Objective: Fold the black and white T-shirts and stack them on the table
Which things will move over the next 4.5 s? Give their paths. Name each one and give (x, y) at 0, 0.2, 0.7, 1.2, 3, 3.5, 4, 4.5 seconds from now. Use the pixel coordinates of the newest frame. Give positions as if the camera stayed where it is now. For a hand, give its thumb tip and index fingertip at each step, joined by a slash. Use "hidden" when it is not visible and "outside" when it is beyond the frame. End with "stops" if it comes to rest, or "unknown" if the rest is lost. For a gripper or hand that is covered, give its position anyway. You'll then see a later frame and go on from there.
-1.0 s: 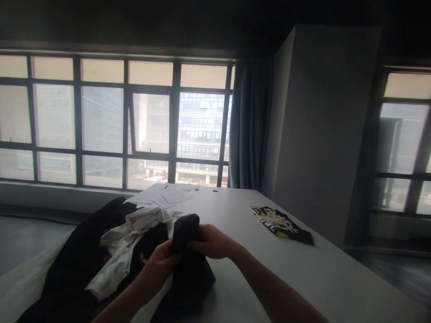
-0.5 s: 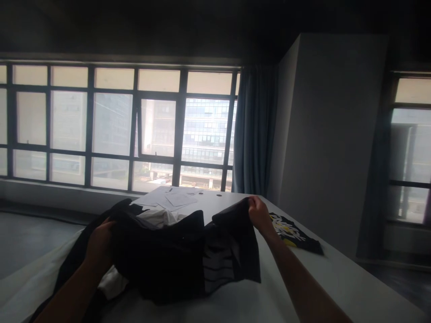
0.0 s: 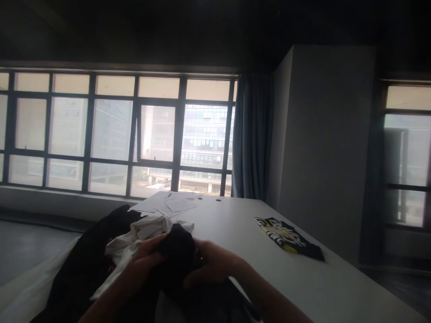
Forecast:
black T-shirt with grey pattern: (178, 265) (179, 249) (117, 231) (115, 241) stops
black T-shirt with white and yellow print: (288, 236) (288, 236) (288, 236) (284, 232) (215, 280) (223, 302) (174, 273) (208, 310)
left hand: (170, 250)/(179, 238) (171, 249)/(175, 229) (134, 247)/(128, 244) (144, 248)/(141, 248) unknown
right hand: (187, 278)/(181, 238) (155, 243)/(151, 226) (221, 233)/(223, 226) (291, 247)/(290, 246) (203, 216)/(200, 219) (200, 250)/(200, 252) (242, 219)/(241, 216) (207, 264)/(198, 247)

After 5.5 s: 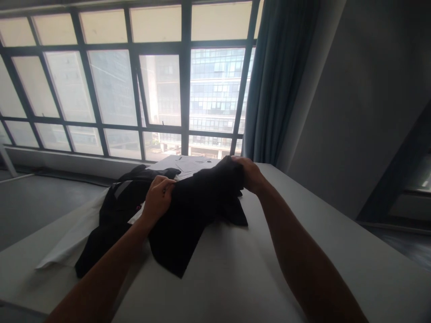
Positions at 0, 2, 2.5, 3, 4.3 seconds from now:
black T-shirt with white and yellow print: (195, 205) (148, 219) (148, 215) (191, 217) (230, 216)
left hand: (174, 185)/(176, 185) (146, 197)/(138, 192) (146, 189)/(138, 184) (183, 207)/(190, 208) (204, 195)/(200, 191)
right hand: (230, 157)/(228, 172) (173, 192)/(175, 178) (175, 161)/(172, 164) (198, 189)/(198, 196) (296, 167)/(294, 160)

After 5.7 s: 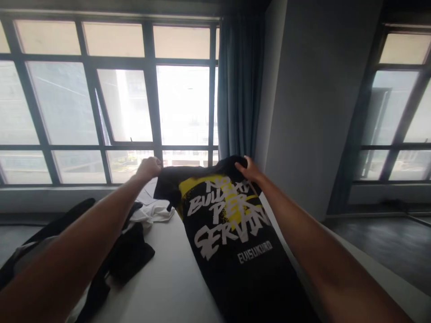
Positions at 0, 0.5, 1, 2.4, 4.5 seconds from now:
black T-shirt with white and yellow print: (229, 233) (229, 245) (223, 240) (240, 240) (242, 255)
left hand: (162, 168)/(161, 167) (203, 223)/(196, 216) (194, 217)/(189, 210) (211, 251)/(202, 252) (171, 225)/(174, 222)
right hand: (238, 156)/(246, 152) (242, 221)/(243, 213) (238, 212)/(239, 206) (259, 229)/(257, 219) (252, 245)/(261, 239)

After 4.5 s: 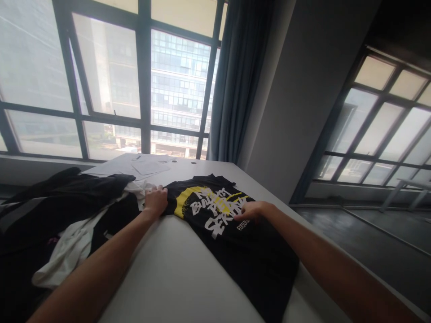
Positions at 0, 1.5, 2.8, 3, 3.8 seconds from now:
black T-shirt with white and yellow print: (226, 223) (188, 222) (201, 227) (202, 227) (203, 229)
left hand: (166, 197)/(168, 195) (154, 182)/(141, 181) (158, 175)/(157, 171) (156, 181)/(149, 170) (185, 183)/(182, 173)
right hand: (234, 216)/(241, 212) (231, 190)/(233, 191) (237, 190)/(238, 188) stops

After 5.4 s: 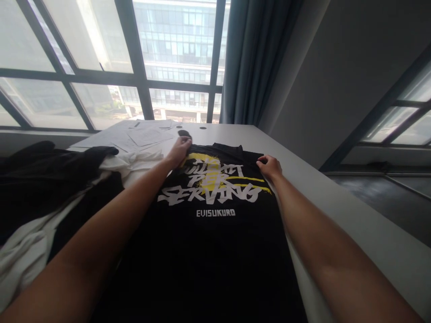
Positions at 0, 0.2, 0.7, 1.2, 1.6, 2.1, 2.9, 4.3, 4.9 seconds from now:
black T-shirt with white and yellow print: (212, 211) (212, 211) (212, 210) (212, 212) (213, 214) (214, 212) (213, 213) (210, 183) (210, 181)
left hand: (198, 145)/(197, 141) (203, 162)/(203, 158) (193, 171)/(187, 161) (193, 171)/(184, 162) (193, 175)/(192, 163) (198, 181)/(198, 171) (199, 183)/(203, 176) (189, 173)/(188, 168) (184, 179)/(182, 173)
right hand: (257, 163)/(258, 161) (257, 162)/(258, 160) (261, 158)/(262, 156) (252, 157)/(258, 156) (251, 160)/(254, 161) (233, 144)/(232, 142) (218, 163)/(216, 165) (207, 162)/(204, 155) (222, 189)/(224, 177)

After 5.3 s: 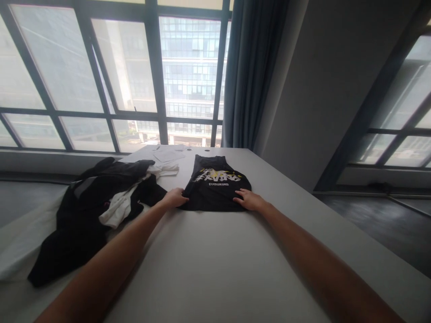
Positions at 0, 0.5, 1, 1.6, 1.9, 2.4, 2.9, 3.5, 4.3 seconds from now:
left hand: (188, 200)/(186, 198) (189, 197)/(191, 195) (202, 203)/(203, 198) (206, 200)/(210, 198) (215, 217)/(217, 204) (210, 217)/(212, 210) (203, 199)/(203, 201) (207, 211)/(203, 212) (207, 207)/(205, 209)
right hand: (233, 198)/(236, 191) (245, 199)/(248, 199) (247, 191)/(247, 187) (237, 190)/(237, 191) (232, 199)/(235, 187) (242, 194)/(243, 192) (243, 195)/(242, 193) (260, 191)/(259, 192) (228, 210)/(223, 208)

